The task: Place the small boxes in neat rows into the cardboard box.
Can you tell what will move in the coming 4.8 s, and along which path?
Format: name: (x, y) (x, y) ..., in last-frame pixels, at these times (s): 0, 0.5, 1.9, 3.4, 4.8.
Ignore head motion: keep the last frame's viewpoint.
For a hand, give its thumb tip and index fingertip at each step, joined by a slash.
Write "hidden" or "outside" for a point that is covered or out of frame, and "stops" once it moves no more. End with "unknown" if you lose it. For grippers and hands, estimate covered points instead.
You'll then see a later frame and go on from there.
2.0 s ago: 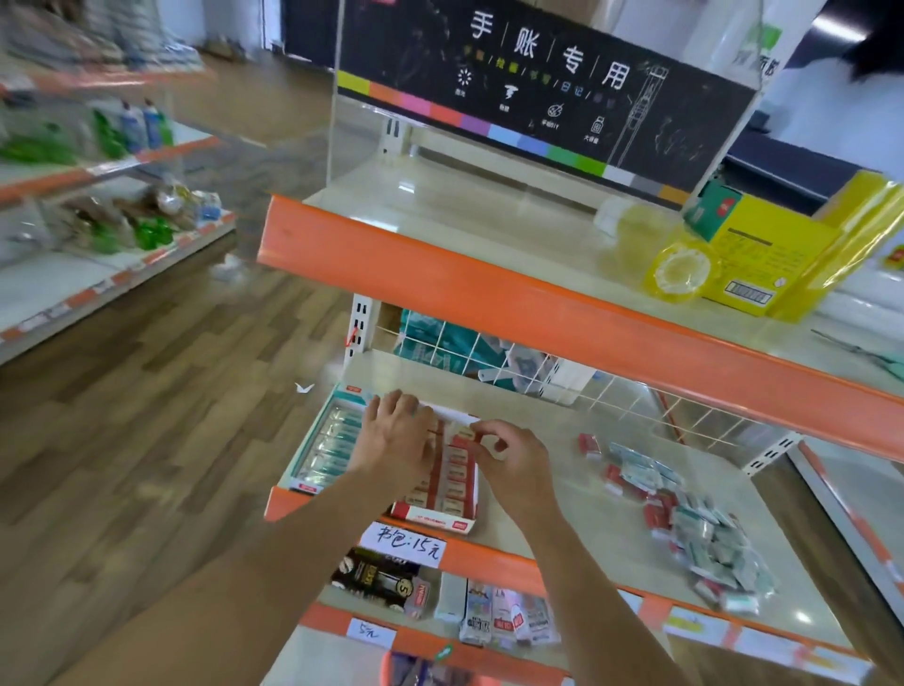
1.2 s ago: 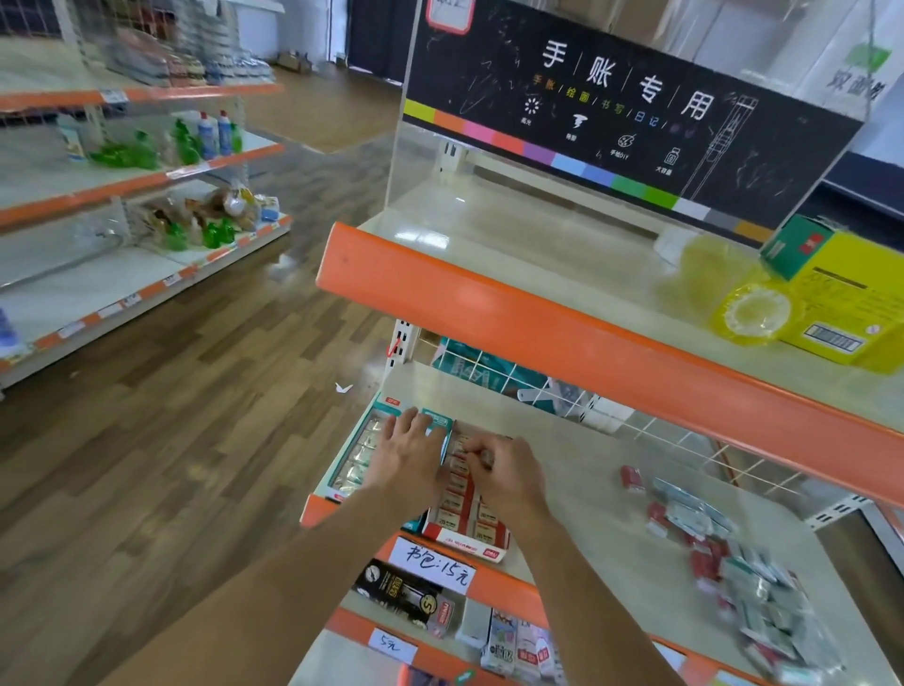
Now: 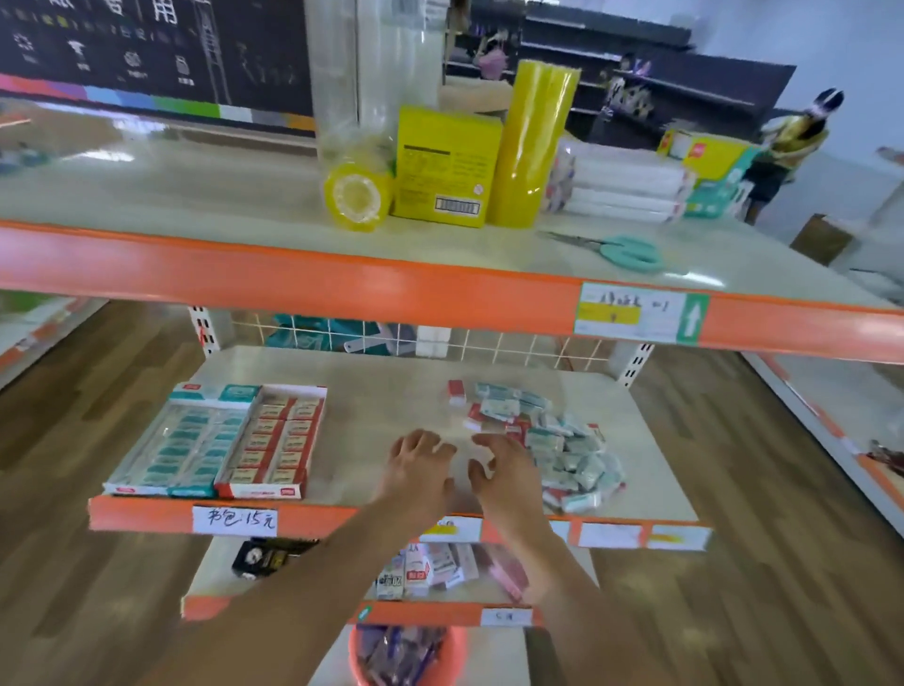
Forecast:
small teal box: hidden hidden (462, 477) (432, 471) (171, 453)
small teal box: hidden (539, 466) (517, 466) (483, 467) (220, 454)
left hand: (452, 473)/(457, 437) (502, 489)/(503, 466) (442, 473)/(452, 461) (426, 468)/(431, 452) (165, 453)/(187, 431)
right hand: (476, 465)/(473, 441) (537, 480)/(537, 454) (511, 466)/(509, 453) (483, 475)/(485, 444) (213, 462)/(206, 449)

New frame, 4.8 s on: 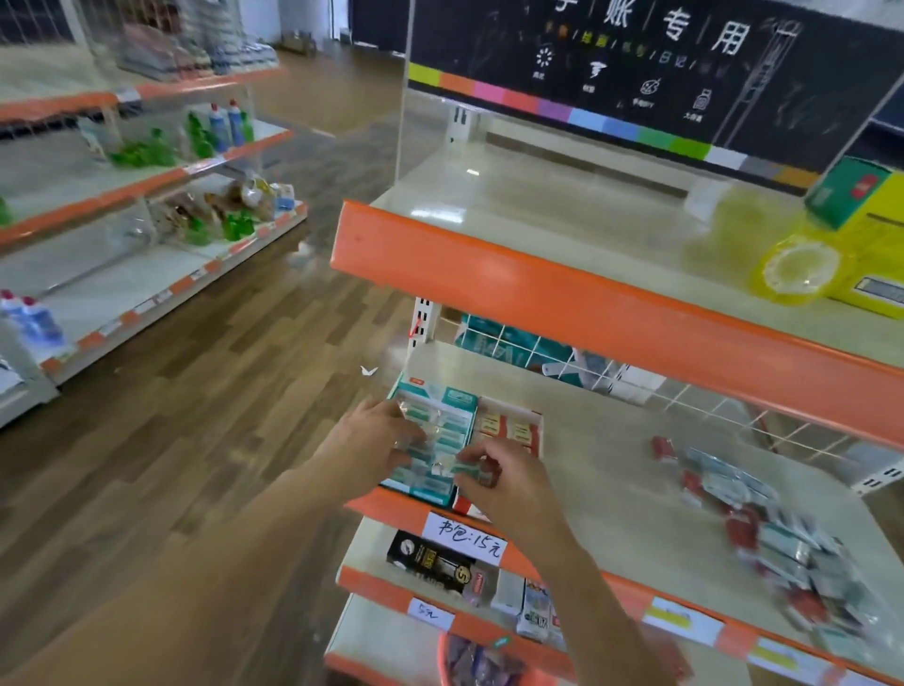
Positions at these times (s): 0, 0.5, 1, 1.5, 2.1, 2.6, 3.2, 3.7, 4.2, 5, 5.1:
small teal box: (417, 453) (392, 457) (395, 469) hidden hidden hidden hidden hidden hidden hidden hidden
small teal box: (469, 470) (443, 472) (432, 480) hidden hidden hidden hidden hidden hidden hidden hidden
small teal box: hidden hidden hidden hidden hidden hidden hidden hidden (721, 567) (700, 561) (699, 562)
left hand: (414, 452)/(429, 433) (393, 457)/(411, 441) (378, 457)/(406, 453) (432, 454)/(456, 434) (585, 486)/(603, 470) (676, 528)/(693, 510) (687, 552)/(677, 540) (673, 548)/(669, 531) (699, 563)/(707, 544) (714, 582)/(683, 553) (706, 574)/(681, 553)
right hand: (461, 476)/(457, 461) (433, 479)/(430, 464) (439, 479)/(425, 471) (482, 471)/(473, 454) (615, 511)/(617, 480) (691, 543)/(709, 503) (728, 572)/(734, 533) (721, 566)/(744, 535) (743, 559)/(779, 527) (720, 553)/(737, 534) (722, 550)/(730, 536)

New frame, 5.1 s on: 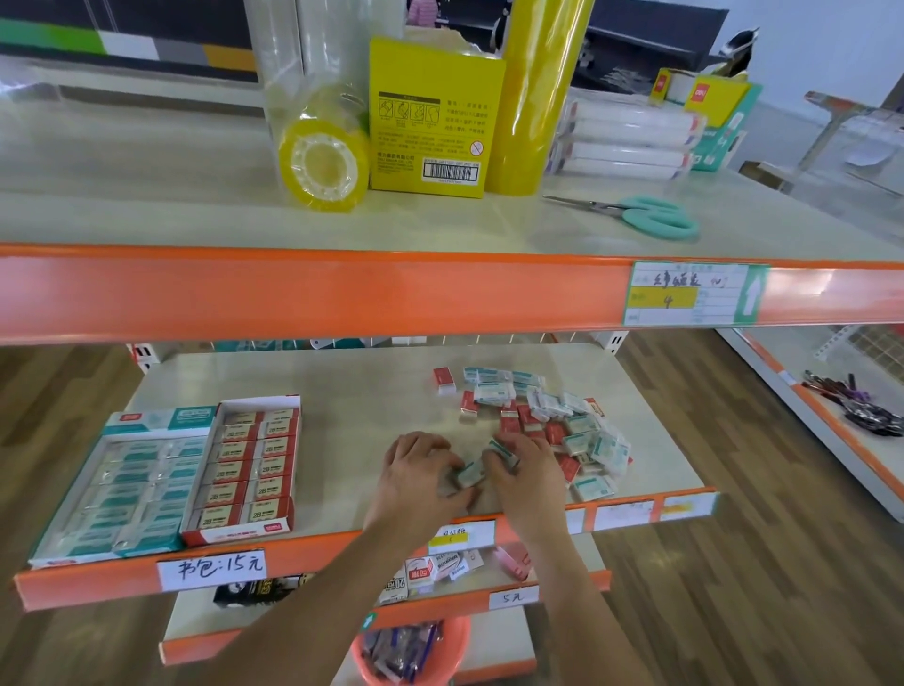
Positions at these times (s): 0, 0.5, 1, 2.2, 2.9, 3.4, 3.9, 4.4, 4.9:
small teal box: (469, 475) (455, 457) (451, 473) (445, 460) (391, 456) (289, 456) (172, 470) (108, 497) (98, 512)
small teal box: (501, 453) (496, 456) (495, 464) (496, 464) (455, 454) (359, 443) (249, 459) (175, 487) (161, 496)
left hand: (472, 484)/(457, 473) (442, 459)/(424, 484) (433, 485)/(462, 455) (437, 466)/(438, 429) (378, 467)/(392, 428) (270, 470)/(280, 442) (160, 472)/(174, 460) (92, 494)/(117, 484) (88, 507)/(114, 491)
right hand: (490, 454)/(498, 437) (510, 440)/(505, 440) (486, 472)/(490, 455) (498, 473)/(494, 431) (454, 462)/(455, 416) (357, 454)/(359, 408) (243, 474)/(244, 436) (165, 497)/(158, 487) (153, 507)/(145, 493)

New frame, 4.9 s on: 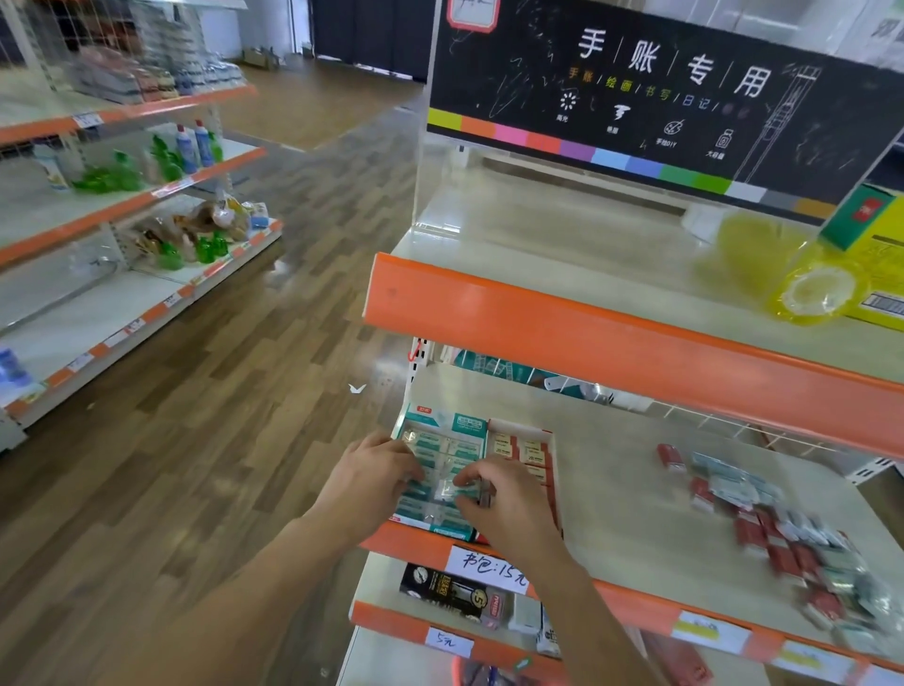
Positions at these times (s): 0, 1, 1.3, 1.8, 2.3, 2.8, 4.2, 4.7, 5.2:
left hand: (414, 480)/(429, 473) (437, 476)/(448, 456) (495, 480)/(502, 460) (591, 513)/(602, 501) (670, 548)/(681, 537) (698, 570)/(694, 550) (658, 540)/(679, 518) (679, 560)/(683, 521) (674, 547)/(680, 512)
right hand: (456, 498)/(454, 484) (480, 484)/(471, 467) (523, 491)/(516, 467) (621, 532)/(612, 494) (702, 563)/(693, 520) (749, 560)/(742, 518) (737, 556)/(726, 537) (718, 573)/(710, 540) (715, 565)/(721, 534)

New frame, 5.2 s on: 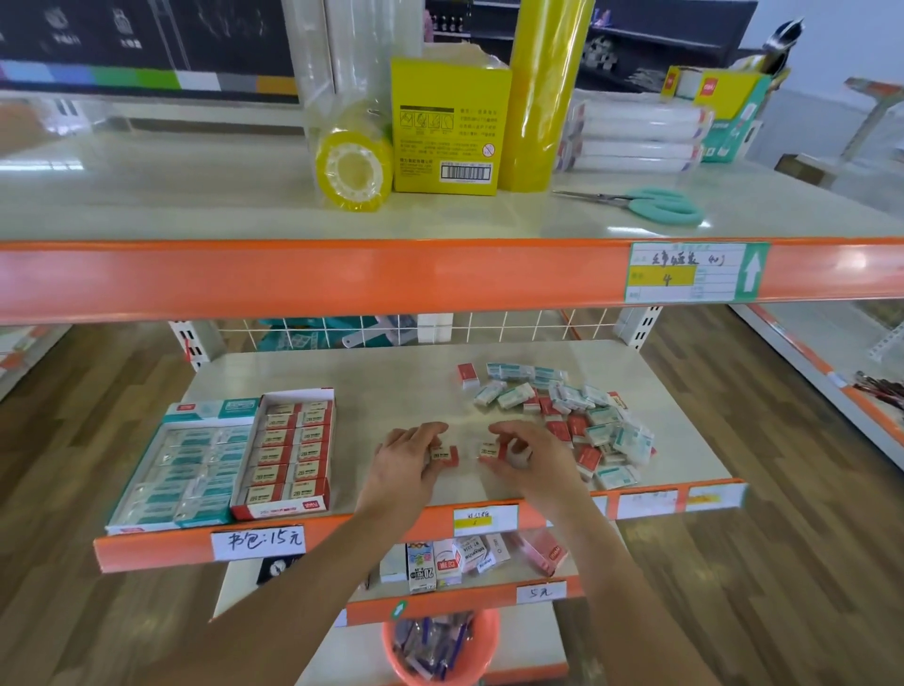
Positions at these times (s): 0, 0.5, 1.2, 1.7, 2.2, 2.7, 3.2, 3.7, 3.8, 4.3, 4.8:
small red box: (442, 455) (399, 442) (290, 427) (276, 412) (288, 404) stops
small red box: (490, 451) (443, 437) (346, 419) (315, 405) stops
left hand: (440, 457)/(444, 423) (395, 448)/(397, 419) (291, 432)/(288, 419) (269, 408)/(275, 398) (271, 398)/(289, 390) (270, 399)/(289, 393) (305, 405)/(313, 401) (397, 415)/(410, 399) (412, 420)/(425, 403) (467, 439)/(477, 418) (491, 433)/(490, 393)
right hand: (483, 459)/(489, 430) (440, 451)/(444, 421) (340, 431)/(346, 406) (313, 412)/(315, 396) (312, 401)/(312, 391) (315, 399)/(319, 395) (343, 406)/(341, 396) (431, 423)/(427, 407) (446, 425)/(444, 408) (495, 432)/(493, 413) (500, 433)/(501, 392)

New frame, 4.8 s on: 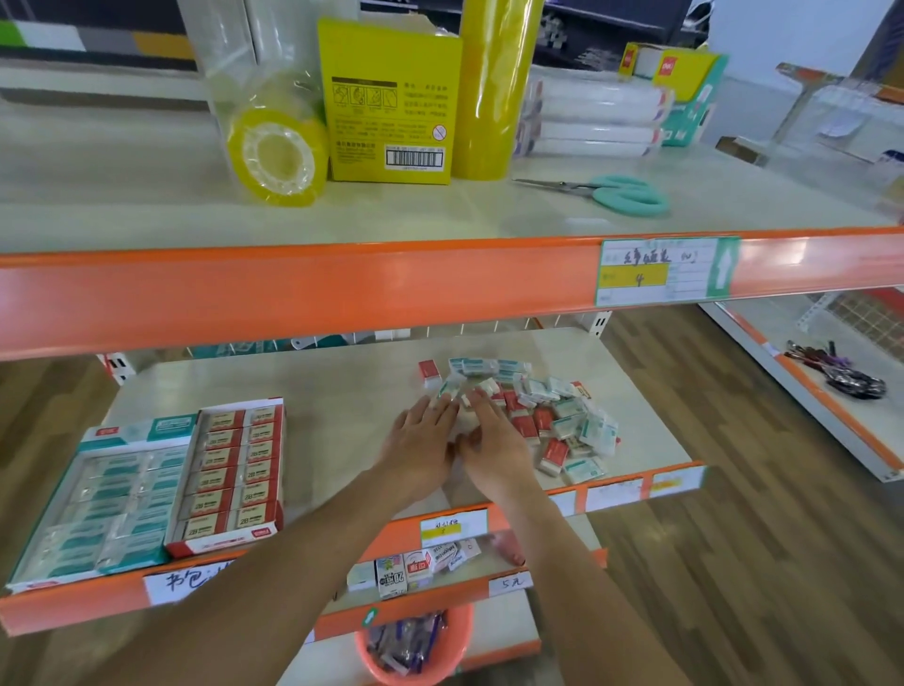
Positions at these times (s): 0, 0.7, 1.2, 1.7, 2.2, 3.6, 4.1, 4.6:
small teal box: (451, 388) (418, 442) (406, 441) (419, 447) (413, 451) (381, 453) (294, 467) (182, 487)
small teal box: (475, 397) (454, 445) (449, 436) (452, 446) (452, 444) (446, 443) (363, 450) (255, 465)
left hand: (456, 434)/(454, 392) (417, 467)/(412, 429) (406, 451)/(400, 425) (396, 457)/(403, 448) (410, 461)/(407, 423) (368, 468)/(372, 435) (272, 484)/(278, 446) (145, 503)/(154, 468)
right hand: (466, 434)/(465, 390) (433, 461)/(459, 413) (455, 442)/(457, 416) (471, 449)/(458, 416) (460, 457)/(454, 417) (443, 453)/(444, 415) (357, 465)/(355, 421) (238, 488)/(237, 447)

